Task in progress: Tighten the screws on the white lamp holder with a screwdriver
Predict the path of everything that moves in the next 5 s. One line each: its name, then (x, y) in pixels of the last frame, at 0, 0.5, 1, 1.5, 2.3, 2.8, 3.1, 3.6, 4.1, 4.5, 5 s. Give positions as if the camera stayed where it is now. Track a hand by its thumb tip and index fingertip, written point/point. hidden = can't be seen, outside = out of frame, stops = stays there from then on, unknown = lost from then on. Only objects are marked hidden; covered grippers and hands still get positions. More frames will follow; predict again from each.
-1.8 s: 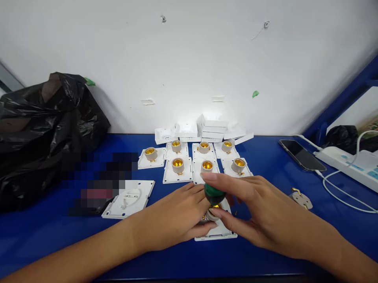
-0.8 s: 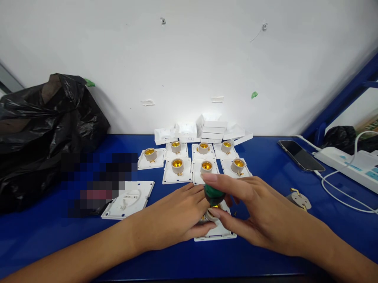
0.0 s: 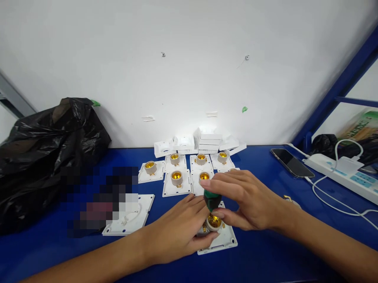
green and black screwdriver: (212, 200) (221, 204) (224, 190) (220, 191) (220, 187) (222, 190) (219, 190) stops
left hand: (216, 237)/(213, 230) (218, 233)/(216, 217) (216, 237)/(216, 216) (217, 235)/(215, 218) (216, 237)/(215, 217) (217, 240)/(215, 219) (216, 238)/(213, 220) (216, 239)/(214, 218) (216, 240)/(213, 224) stops
right hand: (214, 217)/(197, 188) (221, 218)/(220, 189) (219, 207)/(226, 172) (217, 207)/(219, 172) (219, 204)/(228, 173) (220, 206)/(229, 173) (220, 207)/(223, 174) (220, 210)/(225, 179) (220, 210)/(224, 180) (218, 209)/(221, 174) (218, 208)/(224, 172)

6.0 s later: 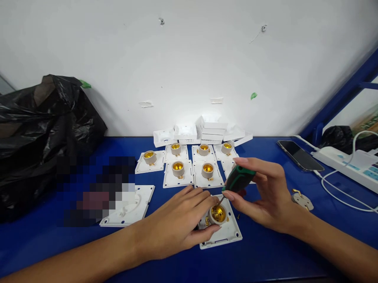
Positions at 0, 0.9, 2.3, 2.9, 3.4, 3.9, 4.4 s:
green and black screwdriver: (236, 181) (232, 181) (229, 182) (227, 182) stops
left hand: (218, 230)/(222, 208) (218, 230)/(220, 210) (219, 231)/(218, 212) (218, 230)/(221, 211) (218, 230)/(220, 213) (218, 230)/(218, 214) (218, 230)/(217, 216)
right hand: (227, 196)/(239, 162) (228, 198)/(237, 155) (226, 200)/(235, 165) (224, 205)/(230, 166) (225, 204)/(230, 166) (226, 202)/(230, 166) (225, 201)/(227, 163)

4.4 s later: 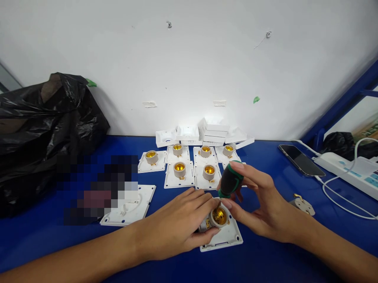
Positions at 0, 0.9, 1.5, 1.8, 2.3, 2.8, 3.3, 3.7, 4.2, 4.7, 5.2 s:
right hand: (227, 203)/(232, 166) (227, 204)/(228, 161) (227, 202)/(226, 158) (227, 201)/(225, 157) (227, 201)/(224, 157) (226, 201)/(223, 157) (227, 202)/(223, 156) (227, 202)/(223, 157) (228, 203)/(223, 157) (228, 205)/(227, 159) (229, 202)/(228, 159)

